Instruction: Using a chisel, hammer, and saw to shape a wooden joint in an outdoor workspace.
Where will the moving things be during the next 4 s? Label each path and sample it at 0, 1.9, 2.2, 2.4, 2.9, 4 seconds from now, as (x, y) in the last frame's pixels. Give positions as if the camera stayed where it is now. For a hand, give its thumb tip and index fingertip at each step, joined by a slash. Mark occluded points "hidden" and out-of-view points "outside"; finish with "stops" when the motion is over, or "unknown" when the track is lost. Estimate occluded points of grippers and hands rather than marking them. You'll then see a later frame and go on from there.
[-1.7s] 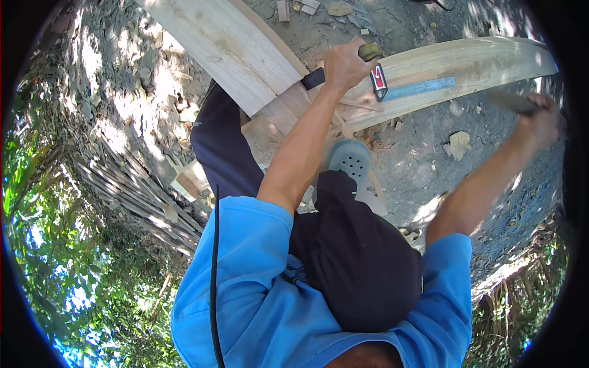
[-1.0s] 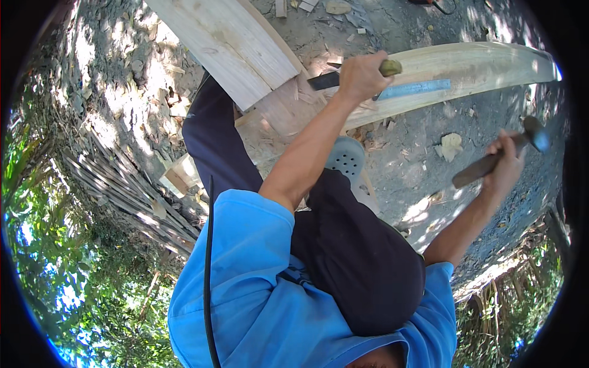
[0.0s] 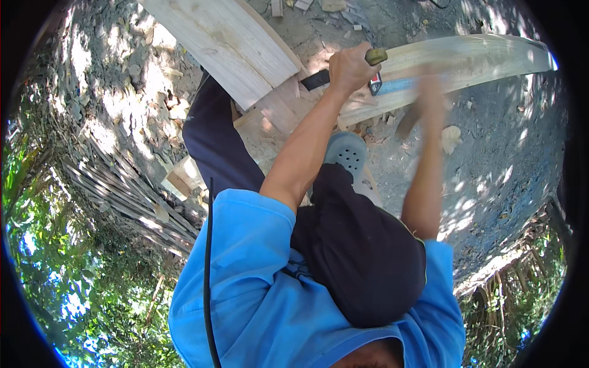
wide chisel with olive-green handle: (344, 69) (325, 80) (334, 80) (327, 80) (353, 98) (344, 91)
metal hammer with wooden handle: (423, 97) (446, 95) (427, 96) (396, 108) (431, 131) (469, 120)
left hand: (380, 67)/(368, 58) (358, 75)/(348, 66) (367, 77)/(357, 66) (360, 76)/(350, 68) (393, 98)/(385, 92) (376, 90)/(369, 82)
right hand: (432, 83)/(438, 80) (436, 81)/(437, 82) (458, 88)/(452, 83) (384, 98)/(388, 98) (425, 109)/(430, 111) (459, 99)/(462, 99)

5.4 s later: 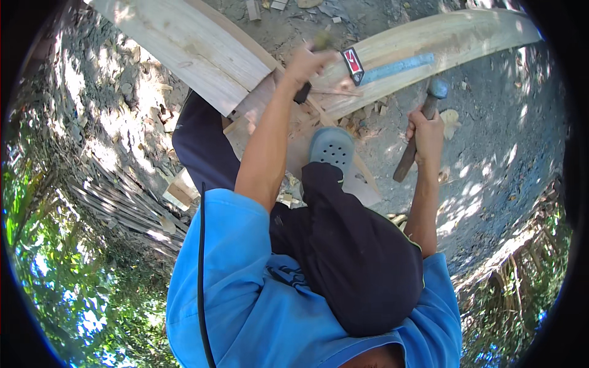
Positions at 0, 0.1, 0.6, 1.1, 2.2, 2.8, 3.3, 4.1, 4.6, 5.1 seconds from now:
wide chisel with olive-green handle: (311, 68) (292, 63) (325, 54) (343, 83) (345, 98) (336, 99) (338, 98) (323, 99) stops
metal hammer with wooden handle: (421, 127) (410, 136) (406, 137) (430, 143) (396, 128) (377, 119) (413, 123) (465, 123) (422, 114) (376, 113)
left hand: (334, 55)/(330, 53) (316, 51)/(312, 49) (354, 39)/(341, 43) (374, 85)/(362, 80) (377, 110)/(371, 95) (366, 103)/(361, 92) (363, 107)/(358, 98) (353, 107)/(341, 99) (350, 105)/(341, 92) (345, 102)/(337, 92)
right hand: (412, 111)/(416, 113) (401, 120)/(406, 121) (400, 121)/(402, 124) (423, 127)/(427, 128) (429, 107)/(430, 108) (401, 106)/(399, 103) (440, 117)/(438, 109) (461, 107)/(460, 100) (415, 102)/(418, 97) (364, 106)/(367, 101)

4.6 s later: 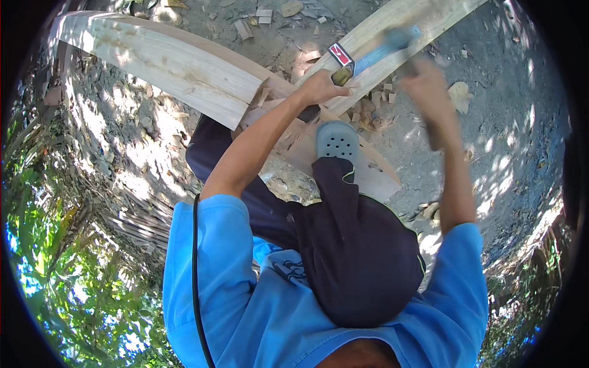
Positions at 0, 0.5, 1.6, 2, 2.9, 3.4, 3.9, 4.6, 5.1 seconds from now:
wide chisel with olive-green handle: (325, 94) (323, 96) (256, 95) (299, 67) (319, 83) (319, 83) (320, 82) (328, 105) (316, 78)
metal hammer with wooden handle: (418, 87) (374, 98) (396, 123) (396, 117) (363, 101) (449, 63) (525, 62) (430, 102) (559, 129)
left hand: (349, 96)/(340, 85) (344, 94)/(336, 86) (285, 81)/(276, 89) (320, 49)/(309, 56) (351, 82)/(345, 74) (346, 80)/(342, 72) (348, 78)/(342, 74) (357, 103)/(347, 98) (349, 66)/(338, 57)
right hand: (406, 77)/(410, 71) (360, 93)/(364, 88) (385, 114)/(388, 113) (383, 108)/(388, 106) (394, 90)/(399, 87) (425, 76)/(429, 72) (473, 57)/(474, 46) (420, 87)/(424, 88) unknown

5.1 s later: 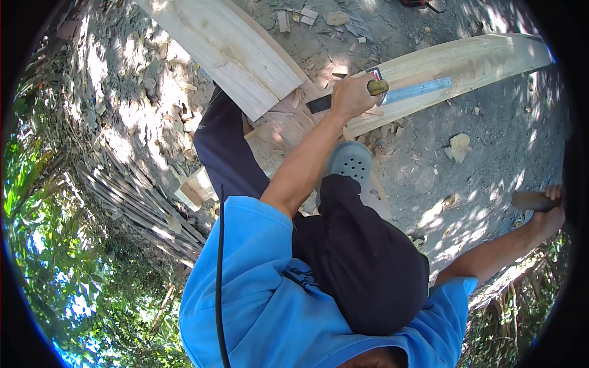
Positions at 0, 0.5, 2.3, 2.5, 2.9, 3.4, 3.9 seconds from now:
wide chisel with olive-green handle: (348, 97) (342, 99) (332, 72) (337, 73) (335, 76) (328, 86) (259, 97)
metal hammer with wooden handle: (545, 201) (512, 165) (524, 134) (513, 106) (534, 148) (429, 126) (417, 104)
left hand: (383, 96)/(375, 84) (373, 100)/(366, 90) (364, 66)/(354, 54) (373, 69)/(363, 58) (367, 71)/(358, 60) (355, 89)/(351, 74) (283, 81)/(273, 88)
right hand: (562, 183)/(560, 187) (509, 143)/(509, 143) (524, 110)/(522, 113) (490, 103)/(497, 101) (537, 127)/(535, 128) (421, 116)/(424, 115) (409, 99)/(418, 97)

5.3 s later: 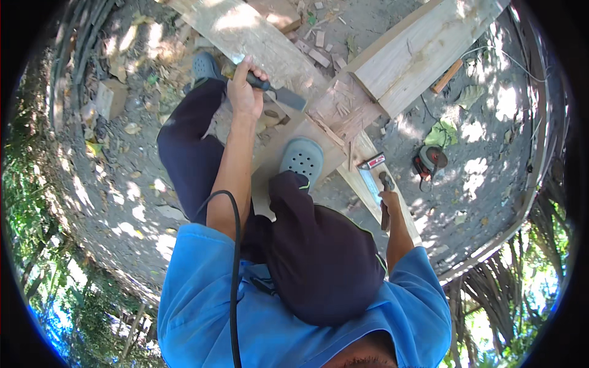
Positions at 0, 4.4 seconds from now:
wide chisel with olive-green handle: (268, 89) (289, 92)
left hand: (247, 59)/(250, 68) (298, 77)/(297, 86)

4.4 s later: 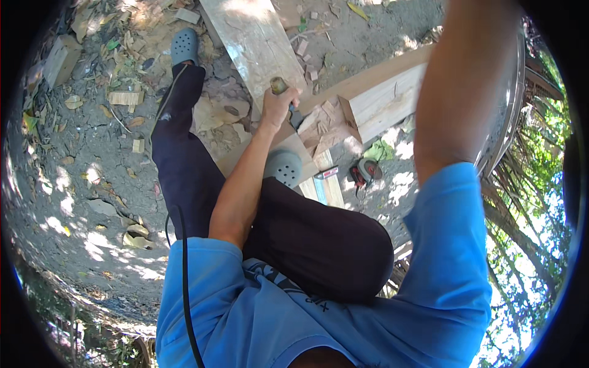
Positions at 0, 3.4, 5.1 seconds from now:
wide chisel with olive-green handle: (286, 102) (310, 92) (313, 84)
metal hammer with wooden handle: hidden outside (353, 75)
left hand: (300, 90)/(296, 98) (325, 81)/(318, 86) (334, 73)/(329, 75)

